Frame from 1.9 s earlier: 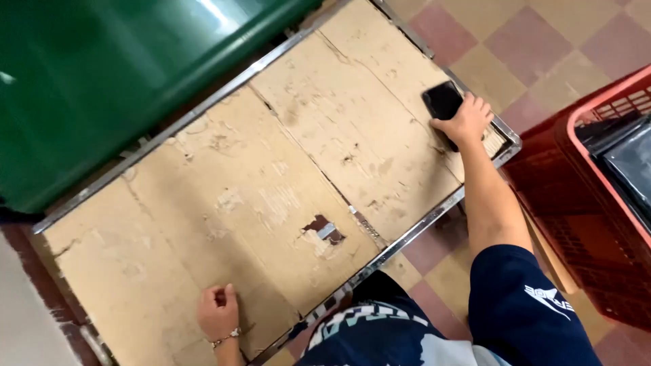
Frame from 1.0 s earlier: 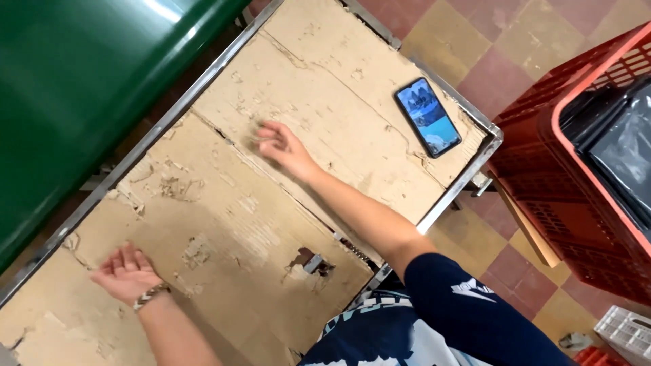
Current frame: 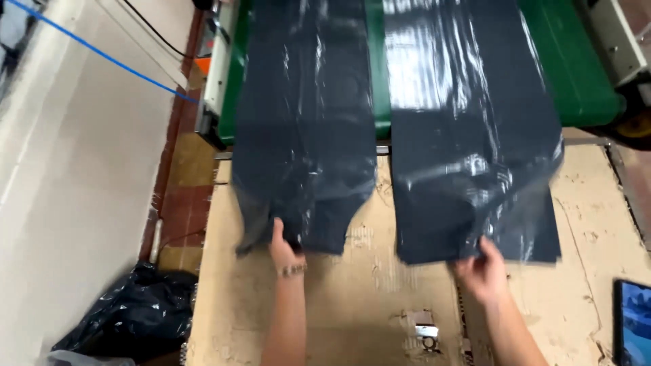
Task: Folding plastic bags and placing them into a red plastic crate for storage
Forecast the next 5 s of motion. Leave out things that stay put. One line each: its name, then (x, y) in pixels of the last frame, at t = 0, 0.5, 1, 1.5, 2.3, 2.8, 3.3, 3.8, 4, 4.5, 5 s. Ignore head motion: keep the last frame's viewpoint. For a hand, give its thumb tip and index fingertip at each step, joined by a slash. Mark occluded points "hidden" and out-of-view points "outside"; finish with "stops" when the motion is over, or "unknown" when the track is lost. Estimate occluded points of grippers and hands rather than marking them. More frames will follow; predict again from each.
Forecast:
black smartphone: (636, 325) (636, 325) (636, 325) (636, 325) (636, 325) (636, 325) (636, 325) (636, 325) (636, 325) (636, 325) (649, 334)
black plastic bags: (303, 127) (248, 323) (292, 268) (304, 246) (301, 247) (299, 291) (305, 298) (306, 323) (322, 348) (290, 320) (302, 329)
black plastic bags: (470, 127) (478, 185) (478, 185) (478, 185) (478, 185) (478, 185) (478, 185) (478, 185) (478, 185) (478, 185) (468, 214)
left hand: (279, 214)/(289, 213) outside (227, 280)/(206, 253) (230, 314)/(225, 313) (321, 270)/(312, 247) (216, 236)/(255, 233) (246, 284)/(228, 265) outside (292, 338)/(296, 340) (257, 306)/(247, 293) (415, 329)/(427, 297)
right hand: (471, 245)/(472, 250) outside (373, 255)/(377, 250) (385, 269)/(387, 273) (346, 182)/(373, 148) (366, 267)/(367, 264) (379, 323)/(375, 313) outside outside outside (630, 336)/outside

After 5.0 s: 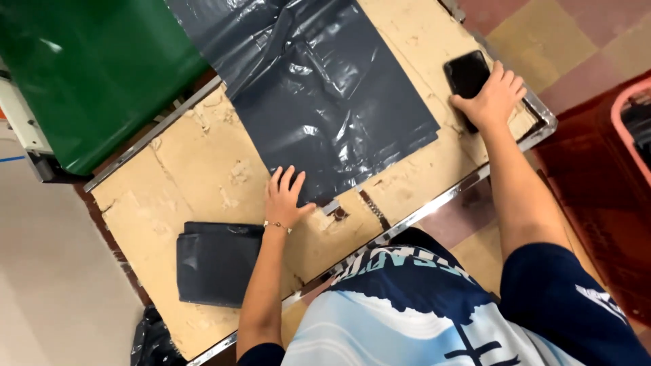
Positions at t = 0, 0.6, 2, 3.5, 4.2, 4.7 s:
black smartphone: (471, 86) (471, 96) (456, 97) (462, 93) stops
black plastic bags: (310, 86) (315, 90) (322, 106) (337, 152) (326, 114) (324, 124)
left hand: (314, 204)/(303, 175) (302, 183)/(301, 176) (300, 182)/(302, 176) (292, 285)/(303, 268) (250, 135)/(232, 137) (233, 122)/(268, 113)
right hand: (450, 98)/(497, 65) (480, 121)/(502, 84) (450, 127)/(469, 81) (521, 152)/(516, 164) (308, 9)/outside (322, 30)/(318, 14)

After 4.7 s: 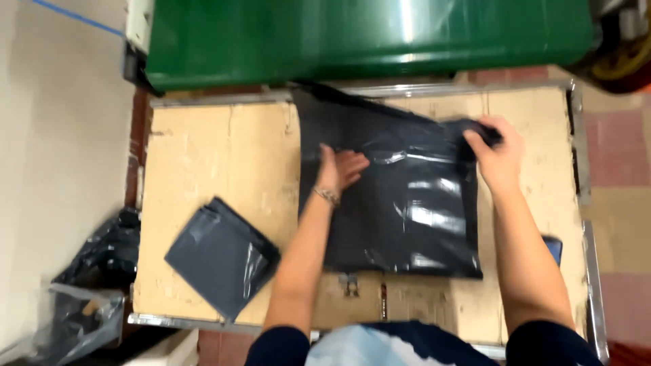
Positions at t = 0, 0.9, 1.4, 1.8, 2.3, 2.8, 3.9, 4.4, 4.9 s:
black plastic bags: (392, 188) (392, 238) (432, 255) (435, 268) (188, 289) (208, 275) outside outside outside
left hand: (322, 145)/(354, 152) (342, 278)/(336, 276) (379, 203)/(383, 204) (405, 243)/(398, 227) (185, 251)/(175, 245) (220, 227)/(210, 218) (393, 337)/(394, 324) (382, 249)/(379, 240) (323, 236)/(319, 237)
right hand: (463, 135)/(472, 123) (394, 293)/(389, 263) (447, 291)/(438, 292) (448, 292)/(457, 289) (262, 292)/(270, 271) (271, 274)/(276, 269) outside outside (532, 342)/(567, 333)

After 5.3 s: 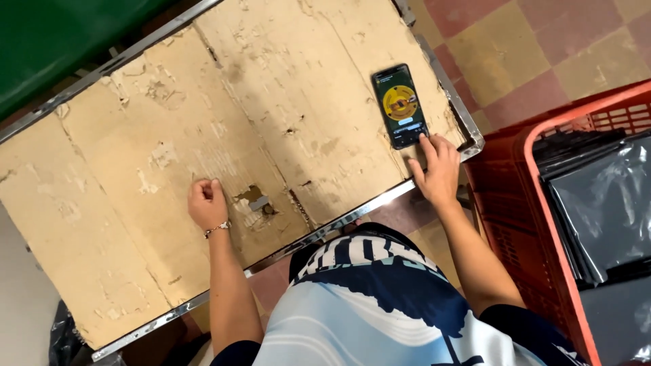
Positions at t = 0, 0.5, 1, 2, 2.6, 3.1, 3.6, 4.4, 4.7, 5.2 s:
black plastic bags: hidden hidden hidden hidden outside outside (4, 317) (85, 202) (86, 205) (77, 198)
black plastic bags: hidden hidden hidden hidden outside outside (219, 56) stops
left hand: (216, 180)/(211, 185) (216, 181)/(212, 186) (216, 181)/(212, 186) (190, 164)/(189, 166) (37, 82)/(76, 77) (70, 170)/(94, 180) outside (112, 283)/(108, 291) (126, 293)/(122, 300) (159, 197)/(126, 175)
right hand: (408, 160)/(420, 134) (408, 160)/(428, 133) (407, 161)/(426, 134) (261, 128)/(265, 98) outside (242, 131)/(242, 130) (188, 276)/(191, 264) (190, 135)/(197, 127) (218, 157)/(221, 141) (133, 104)/(114, 70)

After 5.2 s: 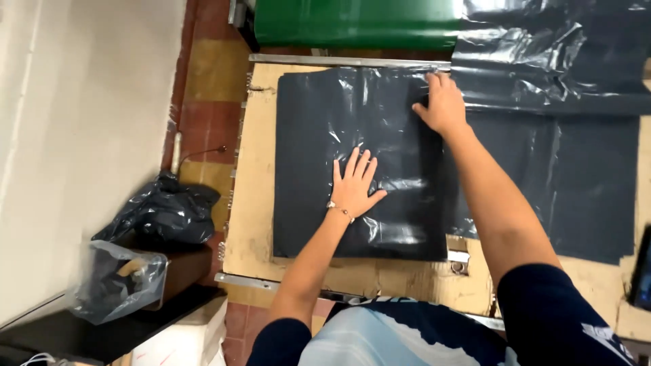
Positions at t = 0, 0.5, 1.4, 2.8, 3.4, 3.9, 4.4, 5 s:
black plastic bags: (361, 163) (359, 167) (355, 237) (342, 246) (357, 250) stops
black plastic bags: (549, 122) (549, 122) (549, 122) (549, 122) (556, 165) (616, 275) outside (493, 167)
left hand: (385, 193)/(375, 159) (307, 142)/(334, 140) (361, 223)/(353, 196) (301, 221)/(285, 197) (448, 203)/(463, 195) outside/(549, 357) (475, 290)/(500, 284) (409, 134)/(405, 127)
right hand: (415, 108)/(428, 77) (410, 116)/(413, 111) (329, 221)/(337, 191) (473, 264)/(489, 245) (490, 230)/(510, 215) (599, 327)/(590, 321) outside (581, 109)/(592, 106)

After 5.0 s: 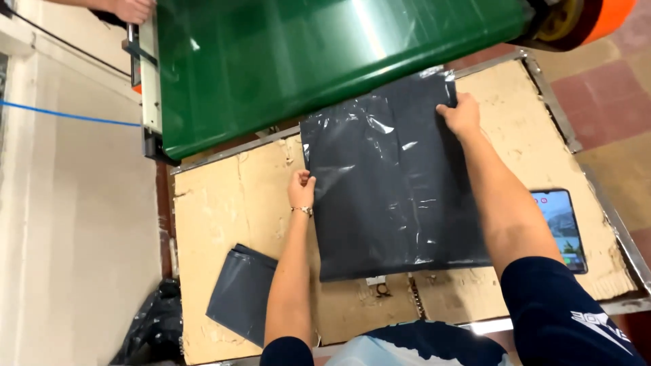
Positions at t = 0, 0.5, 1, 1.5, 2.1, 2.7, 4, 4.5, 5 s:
black plastic bags: (392, 178) (391, 178) (397, 182) (401, 225) (398, 226) (451, 237) (264, 300) (258, 302) (260, 293)
left hand: (315, 176)/(309, 171) (422, 216)/(413, 189) (410, 195)/(411, 185) (317, 194)/(317, 189) (358, 284)/(357, 278) (407, 205)/(416, 215) (221, 297)/(211, 298) (242, 289)/(212, 275) (243, 272)/(226, 268)
right hand: (436, 107)/(445, 101) (429, 126)/(463, 109) (427, 111)/(430, 102) (476, 237)/(470, 237) (434, 284)/(419, 261) (486, 286)/(477, 281) (296, 318)/(296, 294) (278, 334)/(262, 316) outside/(255, 356)

